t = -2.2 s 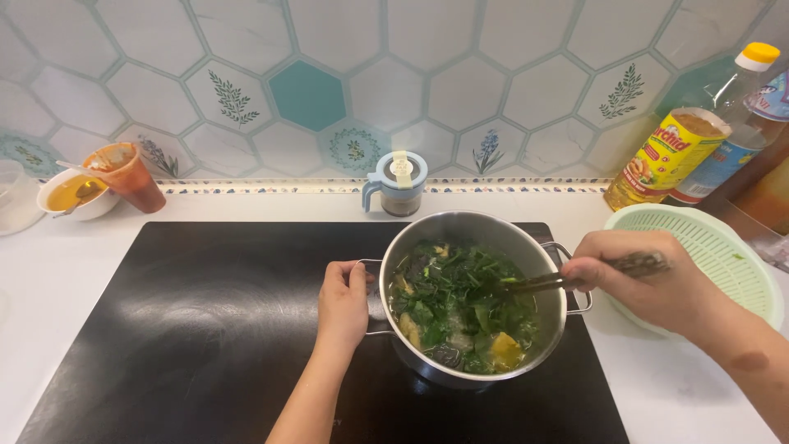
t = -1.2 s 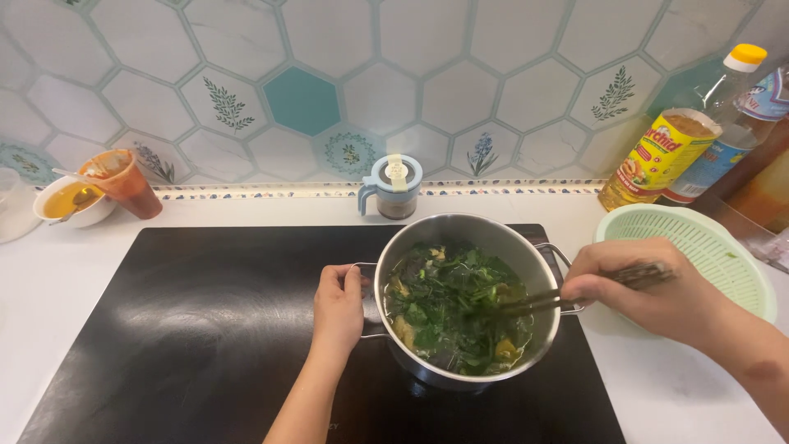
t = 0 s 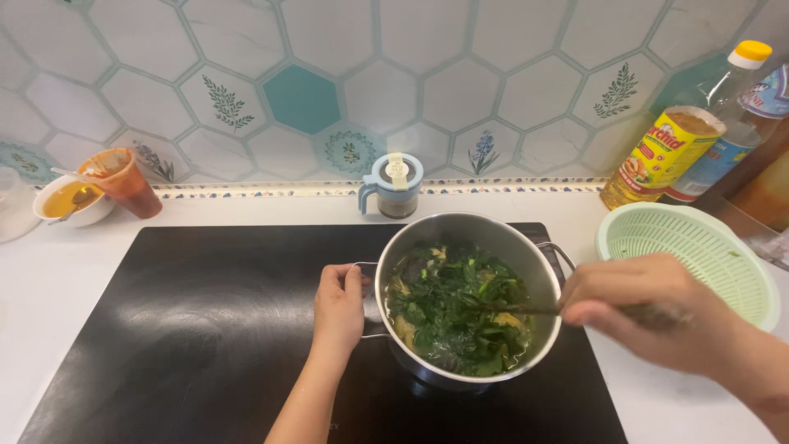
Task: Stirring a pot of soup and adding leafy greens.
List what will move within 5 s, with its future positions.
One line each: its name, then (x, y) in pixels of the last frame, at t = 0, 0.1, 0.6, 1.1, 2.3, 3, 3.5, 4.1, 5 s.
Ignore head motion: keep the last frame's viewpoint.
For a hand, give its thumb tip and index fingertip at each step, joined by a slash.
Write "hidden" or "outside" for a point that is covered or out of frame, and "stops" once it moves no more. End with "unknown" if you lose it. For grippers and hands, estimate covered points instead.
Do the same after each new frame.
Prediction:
dark wooden chopsticks: (570, 312) (596, 283) (576, 266) (525, 298) (548, 251) (535, 314) (559, 277) (539, 289) (553, 290)
right hand: (569, 318)/(579, 318) (604, 272)/(606, 283) (582, 255)/(580, 265) (540, 278)/(535, 290) (549, 258)/(548, 258) (533, 317)/(539, 318) (561, 280)/(562, 280) (538, 293)/(541, 294) (559, 277)/(563, 290)

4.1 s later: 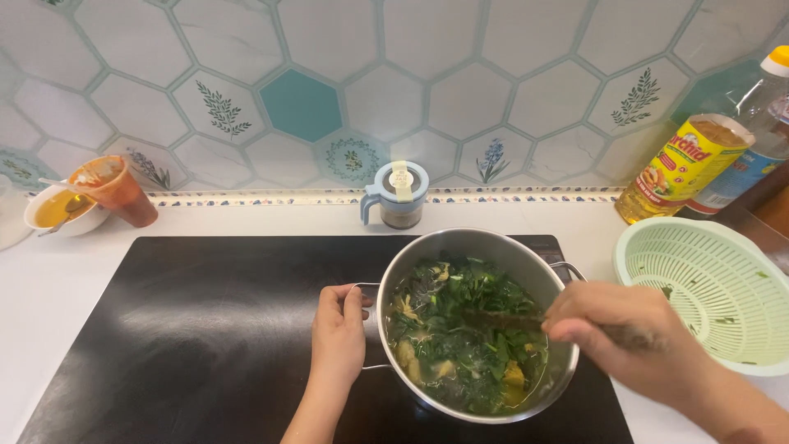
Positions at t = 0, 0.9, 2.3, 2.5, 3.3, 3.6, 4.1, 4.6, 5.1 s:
dark wooden chopsticks: (555, 326) (570, 326) (592, 275) (598, 255) (593, 248) (597, 226) (608, 269) (558, 295) (558, 328)
right hand: (554, 331)/(557, 330) (577, 312)/(581, 326) (578, 203)/(587, 256) (592, 180)/(596, 233) (579, 176)/(584, 229) (609, 153)/(592, 207) (613, 229)/(607, 253) (558, 276)/(552, 289) (538, 319)/(545, 324)

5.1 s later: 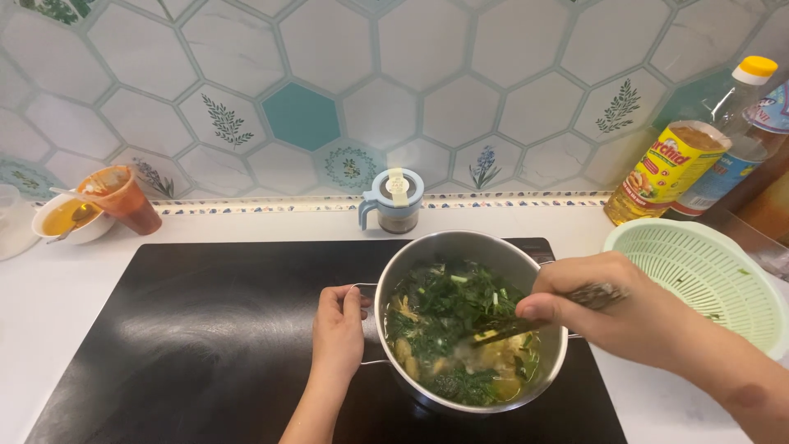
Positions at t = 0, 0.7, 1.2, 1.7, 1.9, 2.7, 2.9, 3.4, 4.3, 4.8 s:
dark wooden chopsticks: (545, 317) (540, 299) (558, 286) (551, 287) (530, 265) (589, 279) (552, 307) (557, 305) (592, 280) (581, 280)
right hand: (526, 309)/(533, 314) (536, 294)/(539, 299) (539, 282)/(542, 287) (548, 283)/(548, 286) (525, 265)/(529, 264) (583, 251)/(577, 279) (559, 280)/(560, 298) (557, 297)/(567, 302) (585, 258)/(576, 270) (586, 270)/(581, 273)

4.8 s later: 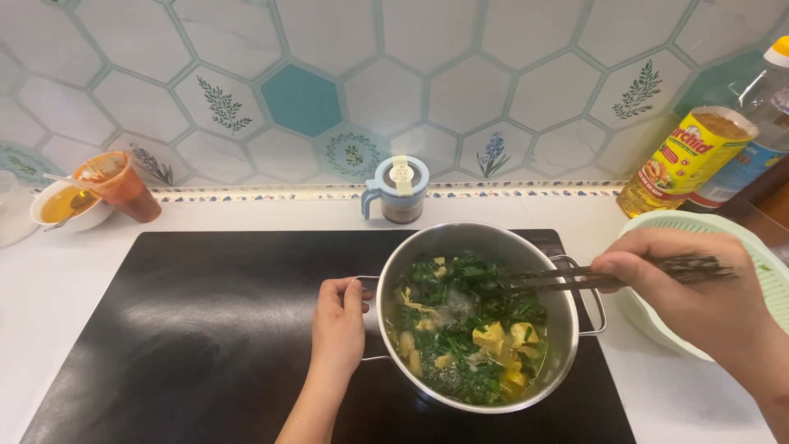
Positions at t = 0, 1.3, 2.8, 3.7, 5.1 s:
dark wooden chopsticks: (598, 277) (559, 321) (524, 312) (567, 280) (600, 271)
right hand: (603, 267)/(598, 270) (563, 313)/(568, 312) (523, 327)/(524, 318) (575, 252)/(572, 270) (590, 234)/(590, 259)

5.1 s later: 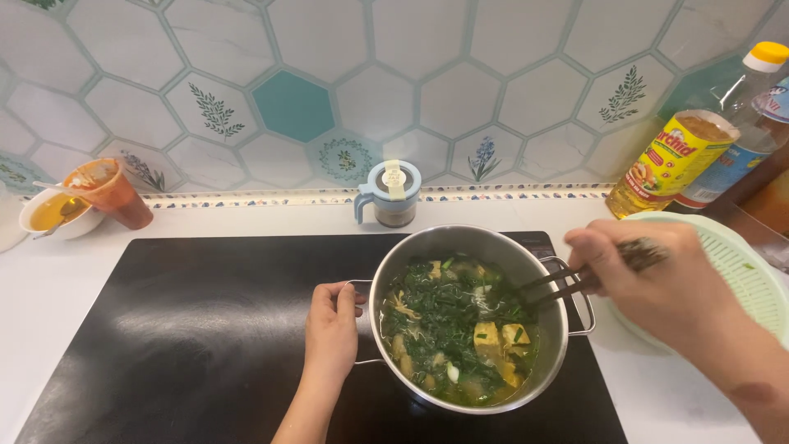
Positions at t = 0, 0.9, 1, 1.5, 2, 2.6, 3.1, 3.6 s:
dark wooden chopsticks: (587, 274) (563, 300) (545, 297) (484, 311) (472, 326) (468, 358) (508, 362) (486, 372)
right hand: (576, 237)/(577, 262) (568, 267)/(560, 281) (555, 276)/(551, 285) (491, 312)/(491, 310) (471, 329)/(477, 326) (457, 359)/(463, 355) (503, 352)/(507, 349) (469, 408)/(471, 378)

